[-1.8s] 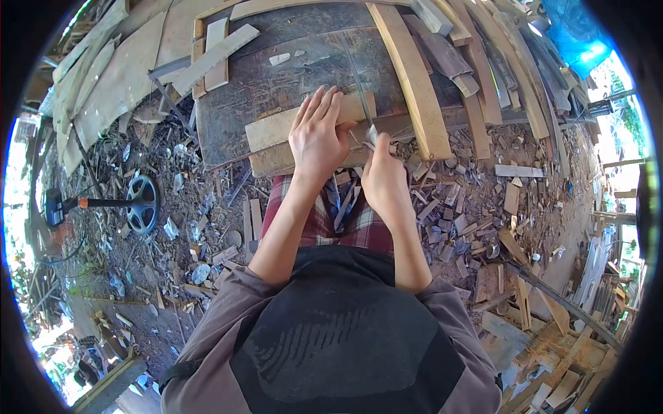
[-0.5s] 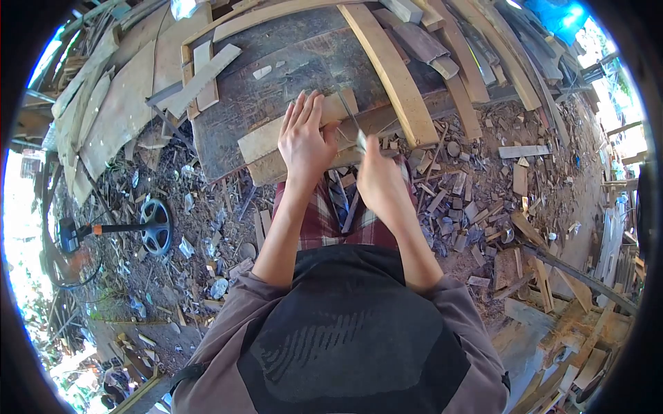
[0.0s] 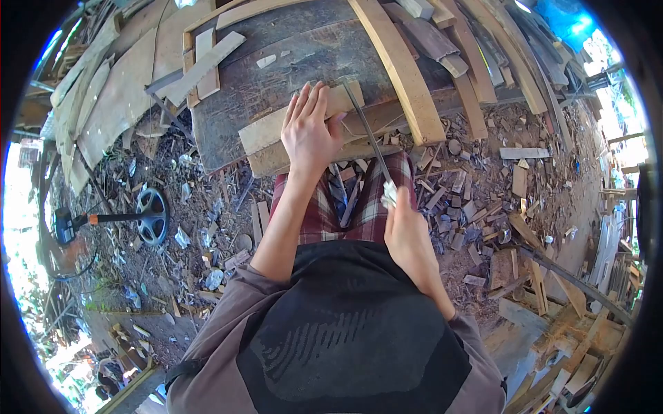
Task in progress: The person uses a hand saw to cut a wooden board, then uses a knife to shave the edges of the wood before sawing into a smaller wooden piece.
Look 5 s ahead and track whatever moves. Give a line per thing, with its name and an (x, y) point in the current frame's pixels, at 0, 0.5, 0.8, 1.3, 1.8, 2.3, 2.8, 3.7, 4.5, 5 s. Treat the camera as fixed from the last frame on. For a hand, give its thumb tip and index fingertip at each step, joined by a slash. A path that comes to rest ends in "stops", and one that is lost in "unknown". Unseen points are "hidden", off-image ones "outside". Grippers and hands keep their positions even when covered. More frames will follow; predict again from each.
thin hand saw with white-wrapped handle: (377, 152) (365, 125) (367, 127) (379, 154) (355, 104) (357, 109) (375, 148) (355, 101) (381, 151) (398, 116)
short flat wooden board: (300, 116) (299, 117) (299, 116) (299, 117) (300, 116) (301, 115) (301, 114) (303, 114) (306, 116) (276, 105)
right hand: (393, 212)/(397, 197) (378, 185)/(385, 175) (383, 185)/(390, 176) (392, 214)/(399, 201) (373, 156)/(376, 141) (371, 154)/(377, 146) (394, 210)/(396, 197) (369, 149)/(371, 133) (391, 214)/(398, 204) (402, 191)/(409, 181)

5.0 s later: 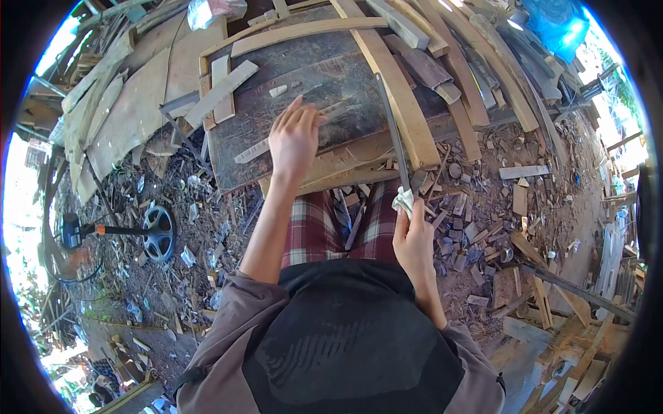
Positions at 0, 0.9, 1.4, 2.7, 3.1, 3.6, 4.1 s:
thin hand saw with white-wrapped handle: (397, 143) (377, 160) (374, 156) (331, 106) (361, 153) (346, 125) (338, 113)
left hand: (321, 118)/(315, 116) (306, 115)/(300, 113) (319, 128)/(321, 113) (324, 129)/(317, 105) stops
right hand: (401, 210)/(407, 201) (391, 215)/(398, 209) (386, 214)/(392, 206) (351, 150)/(358, 144) (381, 210)/(387, 203) (365, 177)/(372, 171) (360, 162)/(363, 151)

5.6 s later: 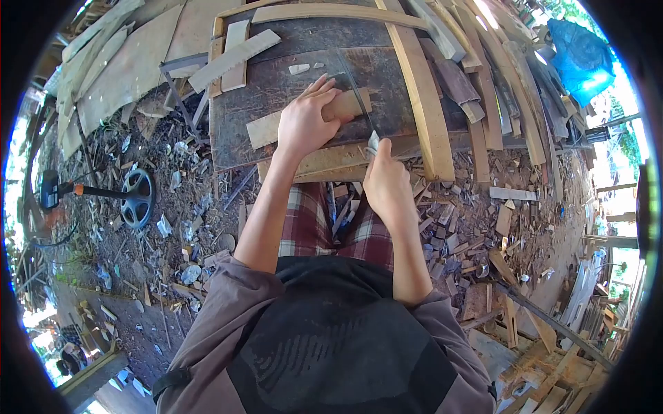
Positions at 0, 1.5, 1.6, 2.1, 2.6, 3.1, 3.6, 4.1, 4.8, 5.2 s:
thin hand saw with white-wrapped handle: (364, 110) (368, 119) (376, 142) (363, 106) (370, 125) (379, 150) (367, 120) (364, 106) (362, 103) (375, 139)
right hand: (375, 159)/(383, 155) (380, 174)/(386, 166) (386, 202)/(393, 194) (376, 158)/(381, 146) (382, 178)/(389, 169) (386, 212)/(394, 204) (377, 173)/(384, 169) (375, 156)/(382, 149) (375, 154)/(381, 148) (387, 201)/(395, 193)

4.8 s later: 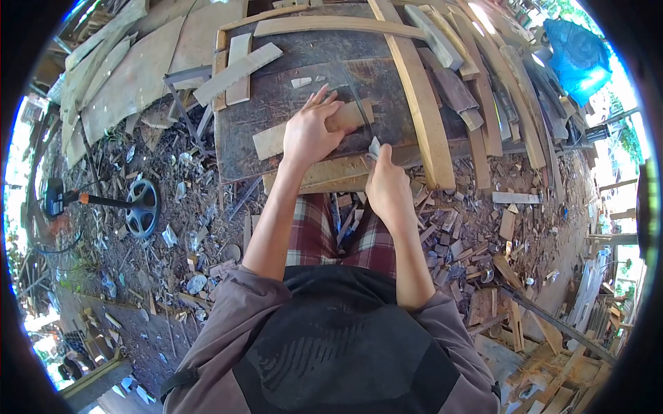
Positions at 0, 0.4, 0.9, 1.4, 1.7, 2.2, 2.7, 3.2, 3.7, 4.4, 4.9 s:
thin hand saw with white-wrapped handle: (364, 115) (377, 150) (382, 160) (370, 128) (384, 158) (380, 146) (377, 150) (376, 151) (377, 137) (371, 130) (373, 126)
left hand: (347, 129)/(341, 103) (346, 130)/(340, 104) (346, 127)/(340, 102) (348, 130)/(341, 104) (350, 130)/(343, 103) (352, 134)/(347, 101) (353, 133)/(346, 100) (342, 124)/(343, 106) (342, 124)/(343, 106) (341, 117)/(340, 99) (343, 123)/(341, 107)
right hand: (377, 165)/(383, 158) (390, 211)/(397, 203) (393, 220)/(401, 211) (381, 182)/(390, 176) (394, 220)/(403, 215) (385, 206)/(395, 200) (382, 206)/(391, 190) (379, 206)/(387, 198) (380, 195)/(390, 191) (379, 191)/(387, 179) (379, 184)/(386, 169)

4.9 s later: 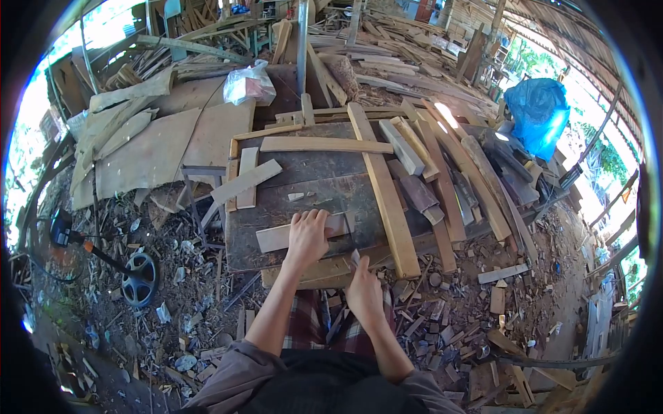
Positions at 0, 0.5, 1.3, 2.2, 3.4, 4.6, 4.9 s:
thin hand saw with white-wrapped handle: (350, 232) (353, 239) (355, 248) (359, 246) (352, 216) (359, 251) (353, 217)
right hand: (356, 278)/(362, 266) (353, 286)/(362, 273) (362, 292)/(370, 289) (367, 289)/(376, 285) (353, 246)/(361, 247) (362, 290)/(369, 289) (356, 250)/(362, 249)

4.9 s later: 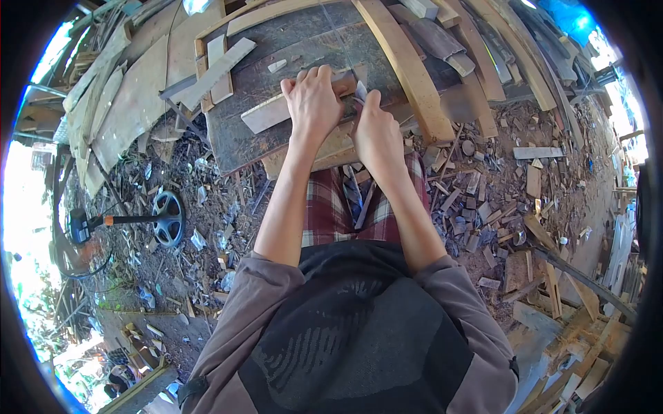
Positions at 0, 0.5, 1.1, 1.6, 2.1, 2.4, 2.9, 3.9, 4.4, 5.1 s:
thin hand saw with white-wrapped handle: (352, 70) (361, 88) (367, 99) (372, 116) (368, 95) (351, 65) (356, 75) (356, 78) (354, 70) (366, 104)
right hand: (365, 112)/(372, 109) (376, 139)/(382, 128) (383, 149)/(390, 144) (382, 167)/(394, 165) (385, 145)/(396, 143) (371, 112)/(375, 103) (361, 120)/(371, 120) (378, 127)/(383, 118) (366, 116)/(370, 109) (380, 159)/(386, 156)

